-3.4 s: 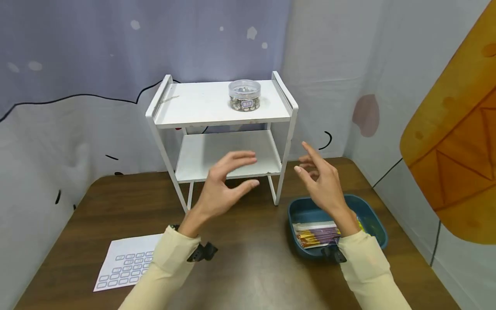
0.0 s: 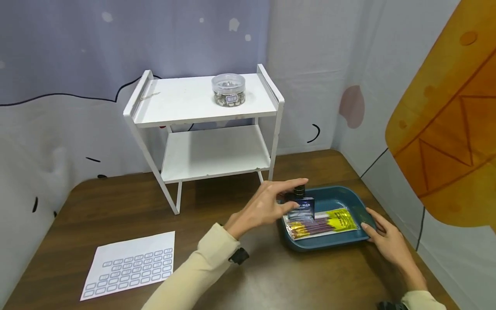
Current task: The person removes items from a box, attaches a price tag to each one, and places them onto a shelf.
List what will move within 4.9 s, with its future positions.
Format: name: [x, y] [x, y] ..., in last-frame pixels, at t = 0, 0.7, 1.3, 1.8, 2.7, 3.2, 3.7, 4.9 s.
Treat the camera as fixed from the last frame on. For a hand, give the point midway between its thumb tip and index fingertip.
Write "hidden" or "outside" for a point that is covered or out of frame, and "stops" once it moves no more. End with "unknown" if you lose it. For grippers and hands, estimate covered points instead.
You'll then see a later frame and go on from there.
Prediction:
dark blue perfume bottle: [301, 206] [227, 223] [223, 228] stops
white sheet of price labels: [131, 264] [131, 264] [131, 264] [131, 264] [131, 264] [131, 264] [133, 266] [131, 249]
left hand: [300, 193] [227, 213] [223, 219] [222, 221] [128, 230] [82, 262] [102, 260] [102, 246]
right hand: [359, 214] [358, 215] [358, 215] [367, 199] [172, 267] [159, 291] [161, 290] [156, 271]

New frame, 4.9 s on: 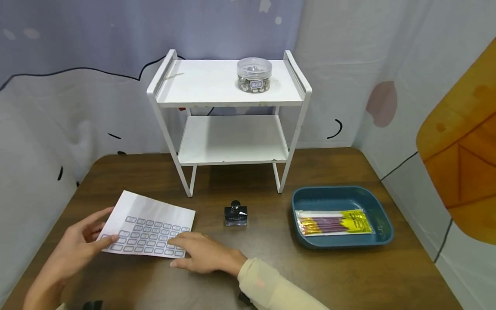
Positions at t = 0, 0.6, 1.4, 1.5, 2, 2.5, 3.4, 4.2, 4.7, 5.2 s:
white sheet of price labels: [148, 226] [173, 237] [189, 242] [190, 242] [193, 246] [200, 250] [163, 227] [146, 238] stops
small price sticker: hidden hidden hidden hidden hidden [194, 223] [228, 217] [251, 216] [256, 215] [264, 214]
left hand: [119, 221] [158, 208] [179, 199] [180, 198] [183, 198] [185, 198] [128, 223] [107, 240] [176, 211] [230, 213]
right hand: [168, 250] [170, 222] [184, 217] [185, 217] [184, 218] [193, 223] [226, 214] [246, 215] [252, 214] [259, 211]

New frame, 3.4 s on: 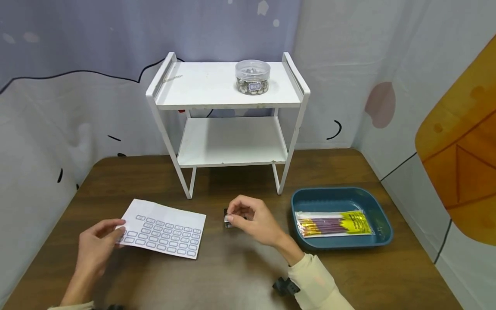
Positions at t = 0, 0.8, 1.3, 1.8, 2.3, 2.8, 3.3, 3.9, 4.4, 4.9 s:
dark blue perfume bottle: [233, 216] [233, 216] [233, 216] [233, 218] [234, 218] [236, 216] [238, 221] [243, 222] stops
white sheet of price labels: [163, 229] [146, 240] stops
small price sticker: [227, 219] [251, 218] [256, 217] [263, 215] [265, 216] [265, 214] [258, 218] [249, 224] stops
left hand: [127, 225] [107, 242] [175, 213] [229, 215] [230, 211] [232, 208] [235, 212] [241, 215] stops
right hand: [225, 216] [246, 217] [251, 216] [258, 213] [261, 212] [262, 215] [256, 217] [248, 219] stops

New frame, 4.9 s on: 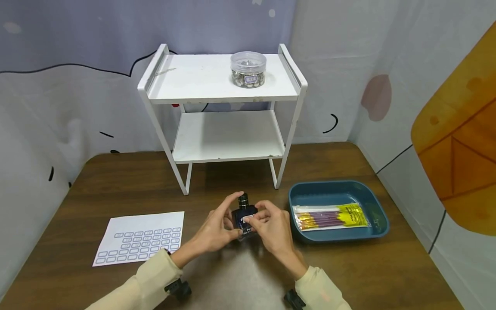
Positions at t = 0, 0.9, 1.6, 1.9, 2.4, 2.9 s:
right hand: [246, 212] [245, 212] [247, 214] [253, 204] [292, 142] [288, 129]

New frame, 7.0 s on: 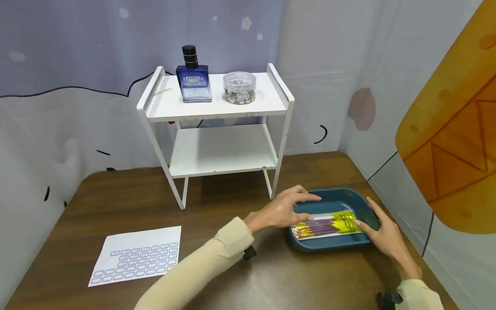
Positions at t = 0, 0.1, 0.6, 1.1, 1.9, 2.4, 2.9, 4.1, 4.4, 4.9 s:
yellow pack of paintbrushes: [325, 225] [325, 225] [325, 225] [322, 222] [302, 199] [254, 225] [229, 241] stops

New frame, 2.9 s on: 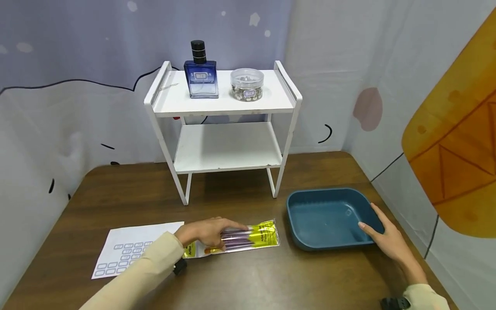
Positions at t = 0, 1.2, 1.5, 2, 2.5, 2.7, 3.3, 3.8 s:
white sheet of price labels: [137, 248] [137, 248] [137, 248] [137, 248] [137, 248] [143, 248] [138, 244] [140, 236]
left hand: [233, 238] [170, 218] [145, 224] [121, 238] [116, 243] [119, 238] [106, 224] [120, 216]
right hand: [361, 211] [301, 184] [239, 202] [176, 252] [165, 277] [165, 277] [165, 277] [162, 253]

